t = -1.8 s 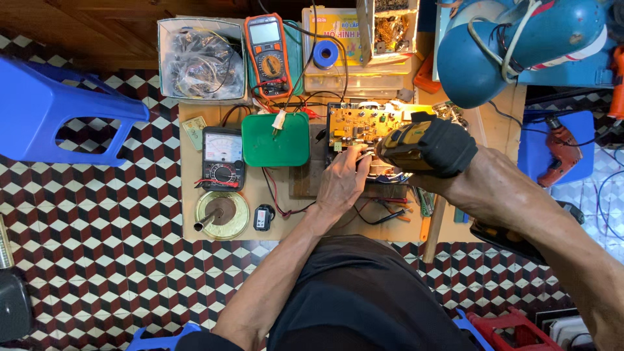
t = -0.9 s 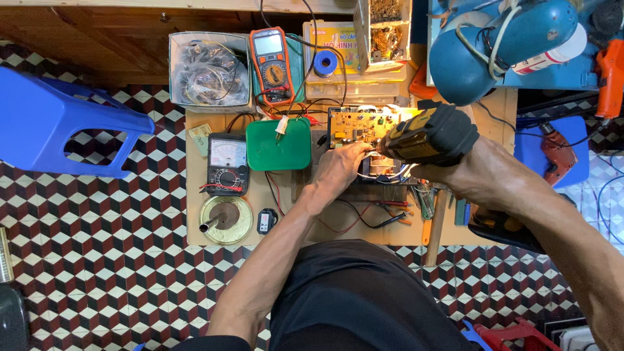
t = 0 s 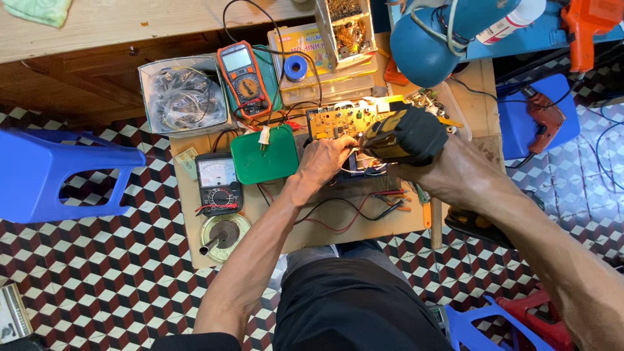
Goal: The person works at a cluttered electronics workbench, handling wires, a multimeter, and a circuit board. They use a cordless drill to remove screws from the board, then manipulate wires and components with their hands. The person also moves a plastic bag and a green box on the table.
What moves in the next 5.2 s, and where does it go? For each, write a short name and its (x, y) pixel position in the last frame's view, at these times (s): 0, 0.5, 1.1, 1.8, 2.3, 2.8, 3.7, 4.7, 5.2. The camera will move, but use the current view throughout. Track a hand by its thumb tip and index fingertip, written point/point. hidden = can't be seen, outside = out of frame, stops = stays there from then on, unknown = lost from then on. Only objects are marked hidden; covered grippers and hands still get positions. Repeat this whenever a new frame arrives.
yellow and black cordless drill: (411, 142) (530, 175) (519, 195) (481, 175) stops
left hand: (352, 149)/(354, 143) (349, 147)/(346, 141) (340, 153)/(336, 143) (327, 185)/(318, 180) (330, 178)/(322, 174) (336, 181)/(327, 180) (333, 190)/(327, 189) (328, 174)/(320, 157) (332, 176)/(324, 170)
right hand: (387, 171)/(385, 143) (485, 191)/(489, 179) (515, 188)/(503, 185) (444, 183)/(440, 189) (349, 168)/(340, 172) (334, 167)/(334, 176) (341, 152)/(340, 160) (354, 163)/(348, 145) (351, 168)/(353, 159)

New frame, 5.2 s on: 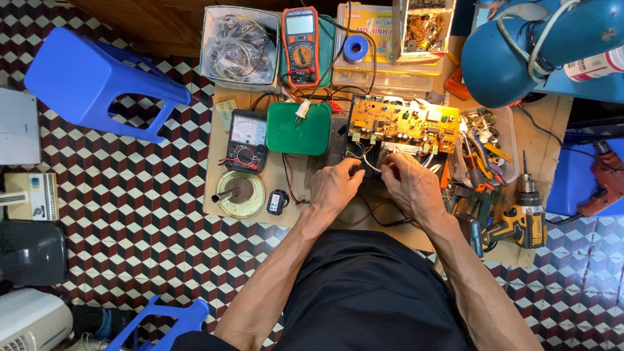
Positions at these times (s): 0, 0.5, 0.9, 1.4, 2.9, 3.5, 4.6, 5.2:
left hand: (362, 172)/(356, 162) (374, 147)/(365, 142) (376, 144)/(370, 146) (377, 146)/(367, 147) (376, 142)/(369, 146) (378, 144)/(369, 152) (376, 155)/(368, 158) (362, 142)/(346, 139)
right hand: (383, 169)/(388, 161) (383, 168)/(390, 143) (382, 167)/(389, 141) (383, 161)/(387, 144) (388, 157)/(386, 141) stops

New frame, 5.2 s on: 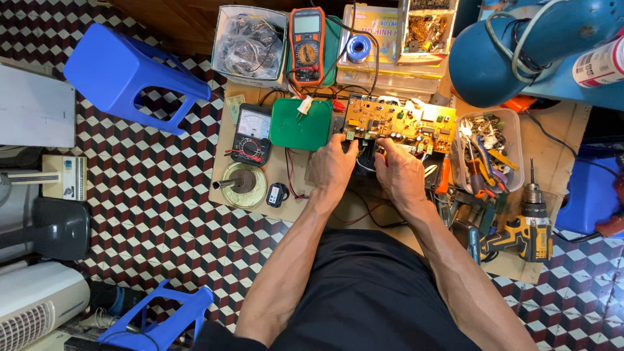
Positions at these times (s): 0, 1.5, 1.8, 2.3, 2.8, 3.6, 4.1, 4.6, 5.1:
left hand: (356, 141)/(342, 137) (354, 144)/(344, 146) (360, 153)/(348, 152) (355, 194)/(351, 191) (386, 188)/(385, 165) (376, 178)/(372, 170) (375, 172)/(372, 163) (407, 171)/(405, 160) (426, 177)/(437, 146)
right hand: (376, 155)/(379, 141) (375, 156)/(380, 145) (376, 155)/(380, 143) (470, 198)/(473, 188) (428, 193)/(430, 177) (410, 189)/(414, 163) (438, 186)/(443, 172) (448, 159)/(445, 156) (444, 151)/(434, 155)

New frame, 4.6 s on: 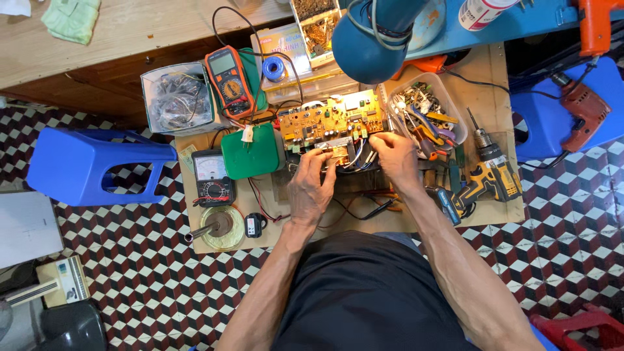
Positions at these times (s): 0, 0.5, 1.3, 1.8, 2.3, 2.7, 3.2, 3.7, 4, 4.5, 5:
small transformer with wires: (338, 152) (338, 152) (338, 152) (338, 152) (338, 152) (338, 152) (338, 152) (338, 152) (338, 152) (338, 152) (352, 149)
left hand: (334, 163)/(327, 154) (359, 162)/(354, 131) (355, 159)/(352, 137) (355, 156)/(352, 136) (355, 160)/(353, 147) (345, 156)/(339, 139) (346, 167)/(340, 137) (345, 167)/(340, 139) (343, 169)/(335, 139) (287, 169)/(282, 156) (286, 152)/(286, 147)
right hand: (373, 139)/(372, 137) (371, 133)/(365, 139) (369, 134)/(366, 144) (373, 143)/(370, 150) (369, 139)/(364, 140) (362, 136)/(362, 139) (359, 135)/(360, 146) (359, 146)/(358, 151) (362, 148)/(361, 151) (356, 144)/(371, 130) (311, 160)/(343, 125)

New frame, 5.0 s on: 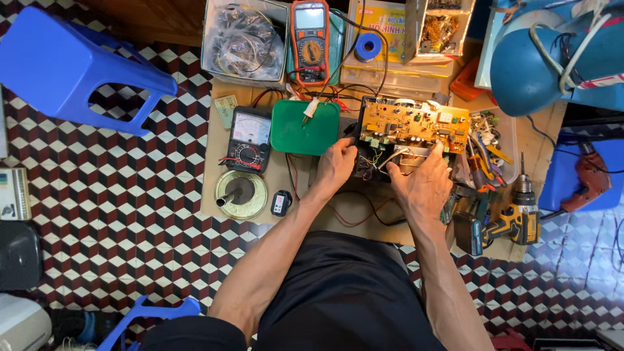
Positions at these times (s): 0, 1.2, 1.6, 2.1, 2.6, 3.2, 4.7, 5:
black chassis with circuit board: (409, 135) (409, 140) (393, 145) (275, 7) outside outside stops
small transformer with wires: (411, 159) (460, 213) (450, 222) (416, 218) (411, 221) (413, 210) (440, 205) (444, 204)
green plastic box: (305, 127) (305, 127) (305, 127) (305, 127) (305, 127) (305, 127) (296, 172) (357, 162)
left hand: (353, 146)/(351, 138) (364, 154)/(363, 149) (347, 161)/(352, 154) (228, 59)/(232, 48) outside (361, 110)/(361, 71) (287, 177)/(267, 177) (338, 170)/(331, 159)
right hand: (390, 166)/(443, 142) (440, 210)/(488, 194) (434, 225)/(477, 208) (397, 220)/(437, 199) (392, 210)/(436, 196) (398, 203)/(441, 183) (425, 216)/(463, 188) (429, 214)/(469, 188)

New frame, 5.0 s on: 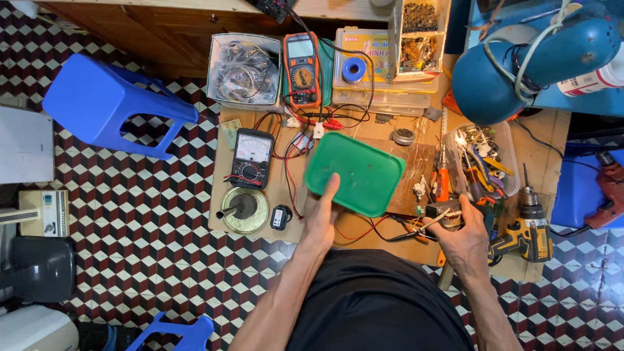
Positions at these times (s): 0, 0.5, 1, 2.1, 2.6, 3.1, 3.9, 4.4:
small transformer with wires: (446, 214) (398, 187) (371, 171) (363, 172) (364, 167) (380, 173) (409, 217) (410, 191)
green plastic box: (355, 174) (359, 172) (359, 172) (359, 172) (363, 157) (357, 167) (323, 150) (331, 154)
left hand: (334, 181)/(330, 171) (303, 178)/(318, 179) (310, 163)/(314, 165) (299, 202)/(302, 204) (324, 166)/(333, 162) (322, 170)/(331, 165) (307, 127)/(308, 125) (319, 167)/(303, 156)
right hand: (425, 222)/(465, 197) (379, 202)/(420, 163) (366, 192)/(398, 145) (353, 193)/(372, 137) (348, 182)/(374, 137) (365, 184)/(399, 149) (399, 219)/(431, 201) (401, 197)/(424, 170)

